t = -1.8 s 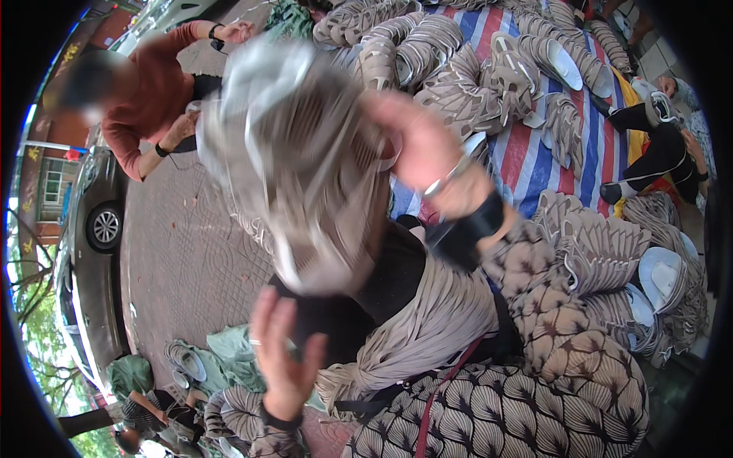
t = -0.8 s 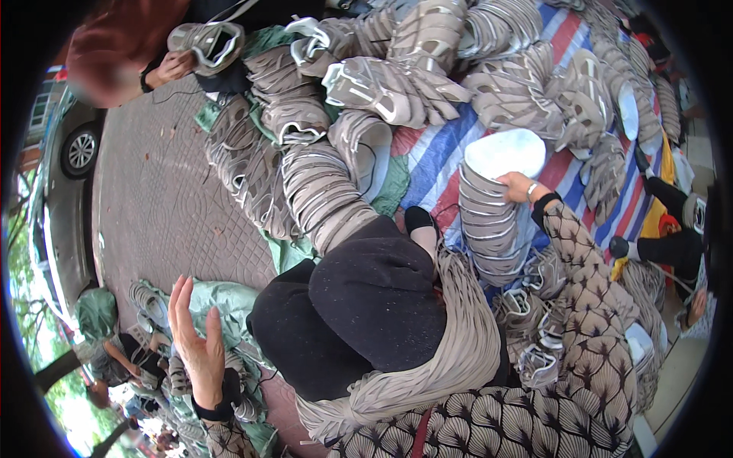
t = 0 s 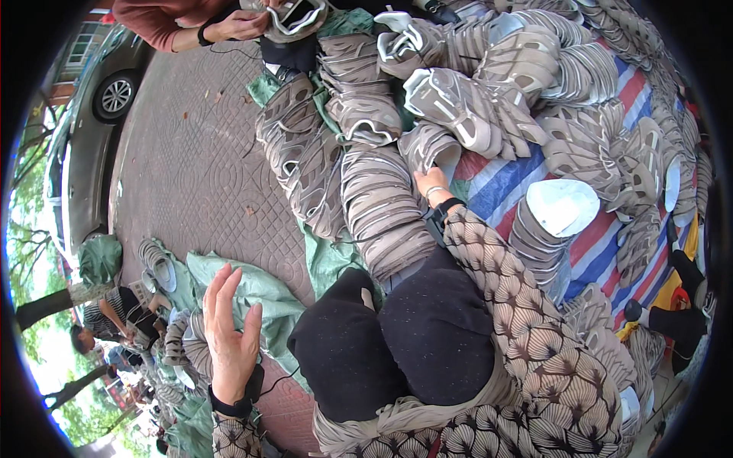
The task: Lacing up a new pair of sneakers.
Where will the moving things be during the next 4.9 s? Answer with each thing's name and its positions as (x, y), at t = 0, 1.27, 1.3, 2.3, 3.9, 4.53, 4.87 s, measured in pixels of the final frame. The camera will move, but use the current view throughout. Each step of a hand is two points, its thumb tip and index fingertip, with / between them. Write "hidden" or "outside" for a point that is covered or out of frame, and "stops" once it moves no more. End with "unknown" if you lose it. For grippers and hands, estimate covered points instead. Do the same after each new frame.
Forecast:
grey sneaker upper: (429, 147) (459, 401) (456, 399) (419, 403) (423, 394) (444, 392) (424, 403)
black cord: hidden (484, 326) (475, 327) (181, 325) (571, 402) (606, 340) (606, 340)
left hand: (255, 309)/(237, 273) (464, 343)/(455, 268) (466, 338)/(457, 268) (70, 403)/(69, 394) (324, 392)/(295, 340) (448, 324)/(419, 254) (444, 294)/(399, 257)
right hand: (411, 174)/(426, 176) (523, 314)/(501, 317) (519, 318)/(502, 322) (416, 386)/(408, 383) unknown

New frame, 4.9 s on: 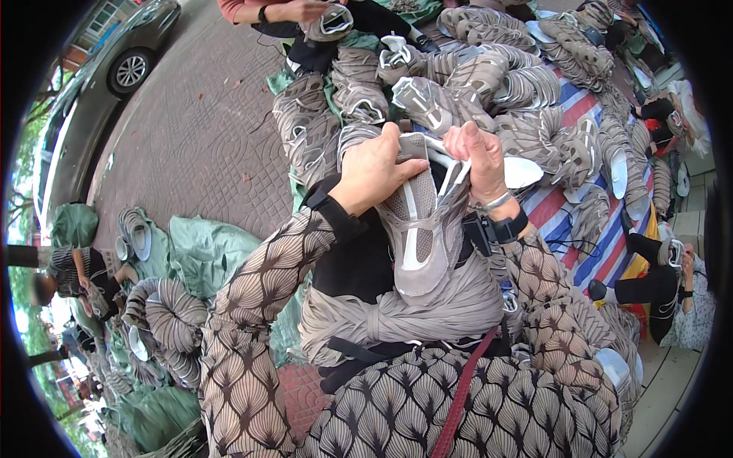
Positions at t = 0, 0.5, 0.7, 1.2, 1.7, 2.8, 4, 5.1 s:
grey sneaker upper: (421, 215) (414, 216) (429, 215) (410, 195) (418, 222) (426, 213) (422, 212) (418, 201)
left hand: (425, 167)/(394, 145) (397, 160)/(378, 120) (420, 245)/(424, 183) (452, 273)/(449, 215) (374, 174)/(380, 144) (417, 338)/(422, 325) (414, 237)/(431, 203) (419, 311)/(411, 301)
right hand: (471, 126)/(461, 159) (412, 123)/(409, 124) (412, 140)/(416, 137) (393, 120)/(398, 123) (404, 176)/(406, 147) (419, 133)/(419, 141) (416, 123)/(416, 122) (449, 312)/(448, 305)

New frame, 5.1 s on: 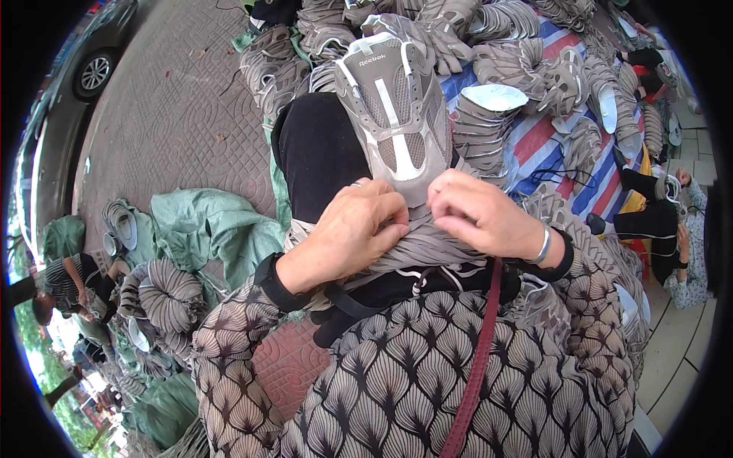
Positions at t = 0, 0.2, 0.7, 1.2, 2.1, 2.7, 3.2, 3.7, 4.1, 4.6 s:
flat grey shoelace: (415, 218) (424, 219) (496, 215) (397, 159) (396, 186) (405, 134) (399, 134) (400, 131) stops
left hand: (408, 228)/(397, 218) (423, 221)/(409, 229) (280, 272)/(302, 308) (157, 224)/(174, 244) (390, 202)/(375, 196) (390, 141)/(384, 133) (388, 139)/(382, 133) (391, 137)/(386, 129) stops
right hand: (442, 225)/(440, 217) (435, 219)/(432, 208) (683, 145)/(675, 121) (607, 107)/(599, 95) (406, 188)/(405, 190) (422, 129)/(424, 127) (421, 135)/(415, 128) (417, 125)/(411, 121) (421, 122)/(419, 116) (421, 126)/(418, 115)

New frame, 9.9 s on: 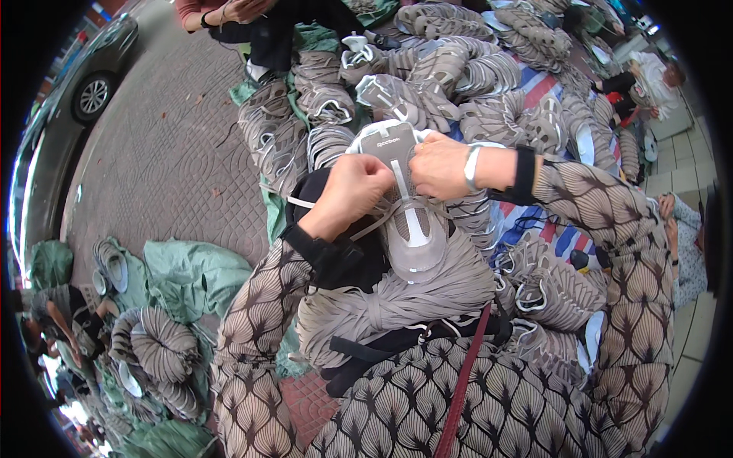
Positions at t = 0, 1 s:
left hand: (391, 184)/(387, 189) (376, 184)/(374, 187)

